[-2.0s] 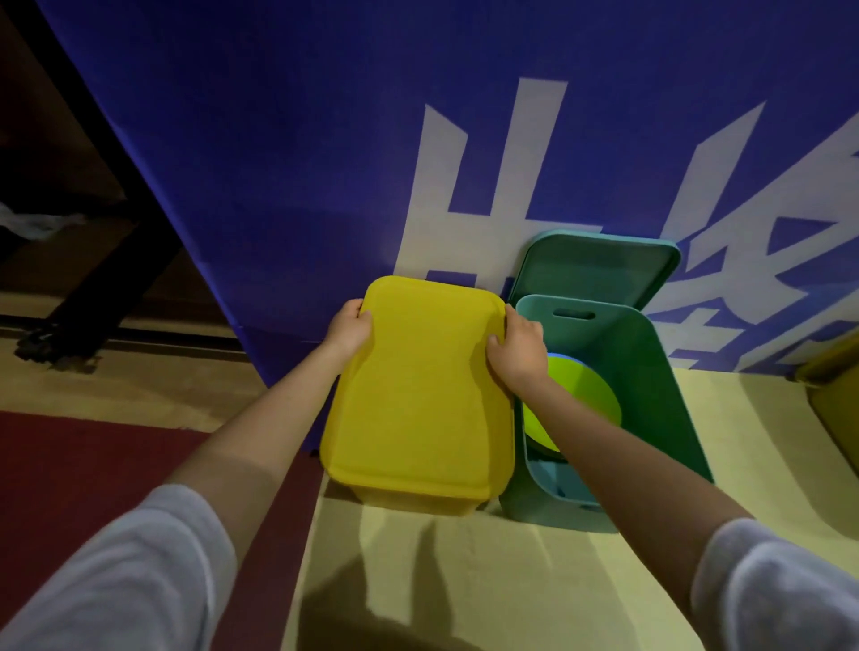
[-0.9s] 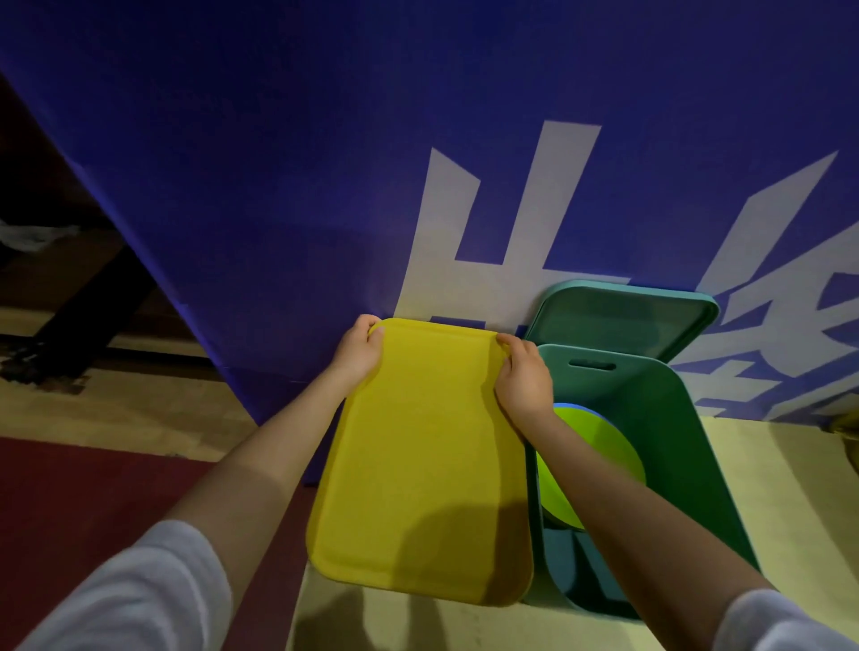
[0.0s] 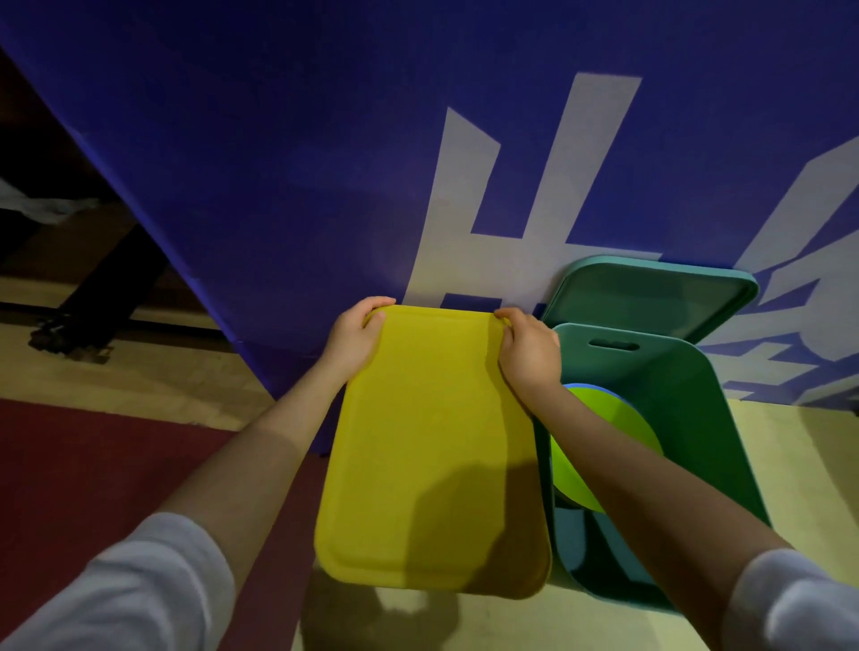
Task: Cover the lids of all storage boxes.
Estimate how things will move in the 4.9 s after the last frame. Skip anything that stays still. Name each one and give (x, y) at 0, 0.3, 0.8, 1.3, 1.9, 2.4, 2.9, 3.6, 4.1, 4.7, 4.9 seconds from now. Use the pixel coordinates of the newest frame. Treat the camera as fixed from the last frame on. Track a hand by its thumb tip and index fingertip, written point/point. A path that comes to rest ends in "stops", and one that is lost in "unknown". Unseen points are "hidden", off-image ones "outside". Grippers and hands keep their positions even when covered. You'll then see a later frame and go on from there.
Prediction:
yellow plastic lid: (436, 440) (434, 432) (441, 438) (449, 438) (442, 436) (443, 419) stops
teal plastic lid: (647, 303) (647, 303) (647, 303) (647, 303) (647, 303) (647, 303) (630, 303) (734, 290) (697, 427) (667, 458) (673, 460)
left hand: (381, 312)/(392, 300) (375, 364)/(353, 332) (379, 468)/(373, 439) (369, 476)/(389, 456) (344, 478)/(357, 443) (447, 401)/(442, 359) (578, 278)/(583, 261) (652, 183)/(643, 198) (609, 415)/(612, 383) (611, 554)/(585, 492) (619, 581)/(572, 523)
right hand: (512, 326)/(499, 312) (506, 368)/(508, 333) (510, 610)/(484, 527) (524, 602)/(510, 557) (505, 600)/(497, 498) (629, 399)/(638, 368) (709, 286)/(704, 278) outside (827, 496)/(840, 451) (765, 542)/(768, 534) (783, 538)/(765, 529)

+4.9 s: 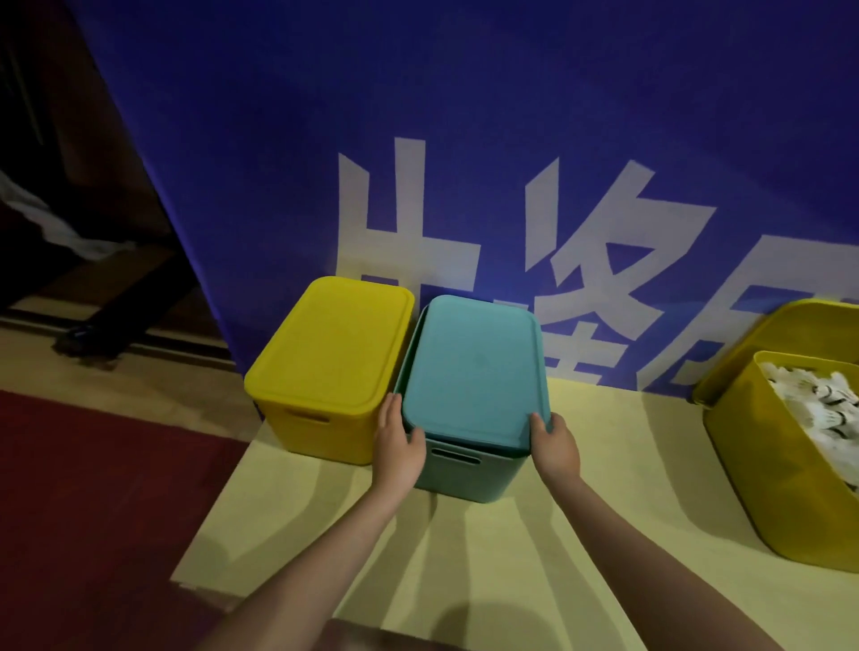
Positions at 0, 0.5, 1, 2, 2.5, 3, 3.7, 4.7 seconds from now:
teal plastic lid: (478, 369) (488, 372) (485, 387) (476, 380) (471, 402) (476, 409) (471, 416) (473, 374)
left hand: (418, 423)/(398, 391) (428, 408)/(413, 387) (431, 393)/(417, 375) (430, 353)/(425, 329) (429, 307)/(428, 295) (431, 306)/(433, 299) (449, 336)/(450, 319) (452, 392)/(450, 373)
right hand: (535, 413)/(539, 420) (562, 407)/(554, 412) (557, 434)/(552, 418) (539, 375)/(547, 363) (527, 321)/(530, 314) (524, 317)/(524, 313) (533, 350)/(546, 346) (528, 396)/(543, 383)

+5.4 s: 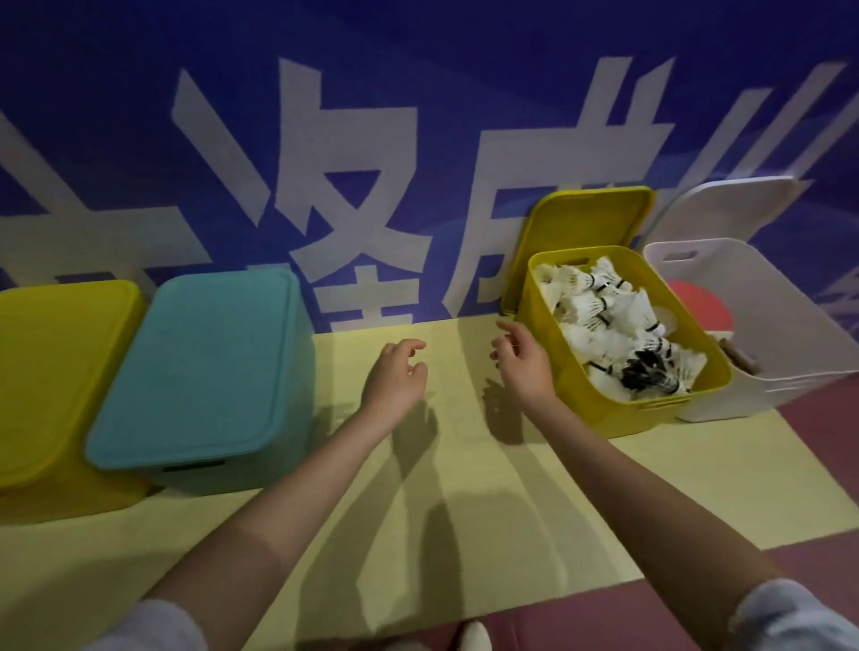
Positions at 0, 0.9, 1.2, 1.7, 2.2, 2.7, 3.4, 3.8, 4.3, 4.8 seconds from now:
yellow plastic lid: (580, 228) (608, 216) (600, 219) (630, 197) (677, 242) (673, 326) (653, 327) (647, 327) (617, 333) (616, 331)
left hand: (419, 360)/(424, 341) (554, 203)/(541, 186) (550, 205)/(544, 197) (568, 160)/(564, 159) (609, 227)/(619, 232) (613, 356)/(586, 324) (579, 347)/(558, 322) (574, 327)/(556, 306) (548, 261)/(537, 251) (543, 253)/(540, 250)
right hand: (499, 337)/(496, 322) (652, 207)/(650, 182) (636, 200)/(630, 193) (668, 154)/(659, 154) (752, 210)/(749, 190) (727, 371)/(728, 346) (713, 373)/(710, 349) (710, 372)/(700, 345) (654, 265)/(657, 258) (632, 248)/(626, 251)

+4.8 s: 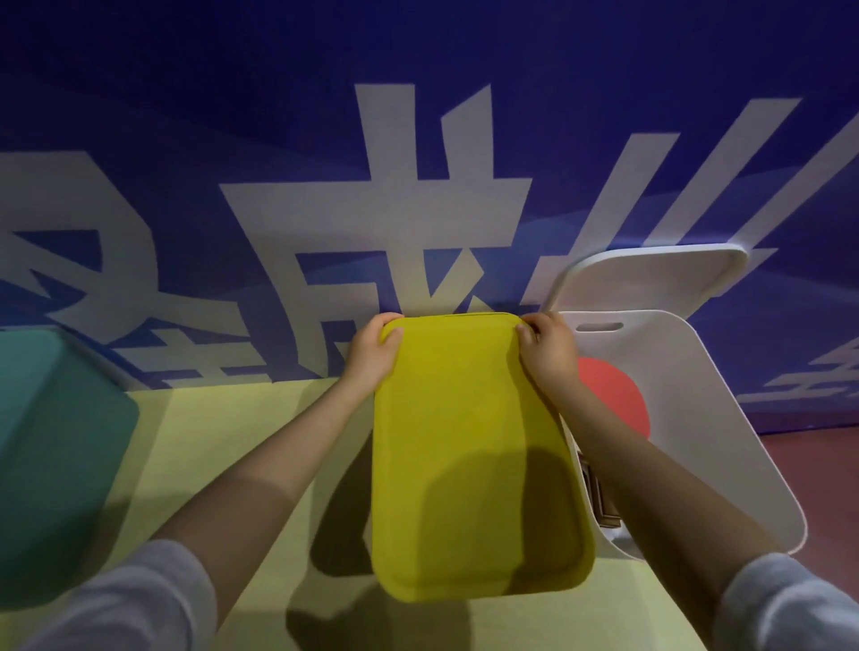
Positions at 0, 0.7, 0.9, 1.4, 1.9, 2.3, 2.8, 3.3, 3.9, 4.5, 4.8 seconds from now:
yellow plastic lid: (472, 446) (451, 473) (453, 479) (455, 466) (440, 469) (439, 464) (438, 467) (437, 471) (427, 433) (425, 431) (416, 432)
left hand: (397, 325)/(402, 317) (379, 339)/(391, 332) (370, 338)/(384, 333) (360, 342)/(361, 330) (367, 342)/(376, 335) (354, 430)/(345, 400) (353, 464)/(353, 435) (342, 517)/(339, 471) (340, 453)/(335, 411) (343, 455)/(331, 417) (493, 381)/(477, 346)
right hand: (521, 324)/(520, 324) (502, 338)/(499, 338) (493, 335)/(490, 335) (492, 308)/(487, 303) (490, 337)/(482, 333) (508, 412)/(512, 390) (512, 446)/(526, 414) (522, 539)/(549, 490) (515, 488)/(532, 448) (522, 459)/(526, 428) (650, 353)/(641, 322)

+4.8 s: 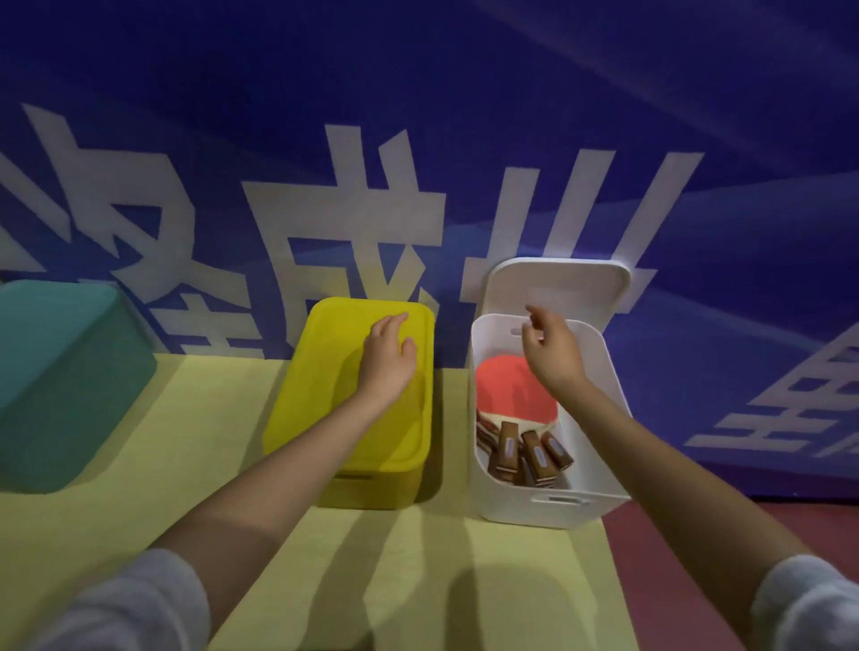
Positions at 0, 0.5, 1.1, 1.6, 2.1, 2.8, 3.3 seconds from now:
white plastic lid: (554, 290) (546, 288) (564, 285) (565, 351) (556, 400) (544, 400) (530, 415)
left hand: (408, 333)/(403, 310) (501, 276)/(498, 257) (520, 221)/(523, 240) (510, 350)/(487, 323) (492, 450)/(493, 406) (492, 388)/(486, 360) (487, 333)/(476, 314)
right hand: (528, 325)/(529, 306) (605, 276)/(610, 258) (633, 240)/(635, 248) (660, 360)/(653, 348) (626, 460)/(651, 437) (602, 408)/(617, 382) (574, 349)/(586, 328)

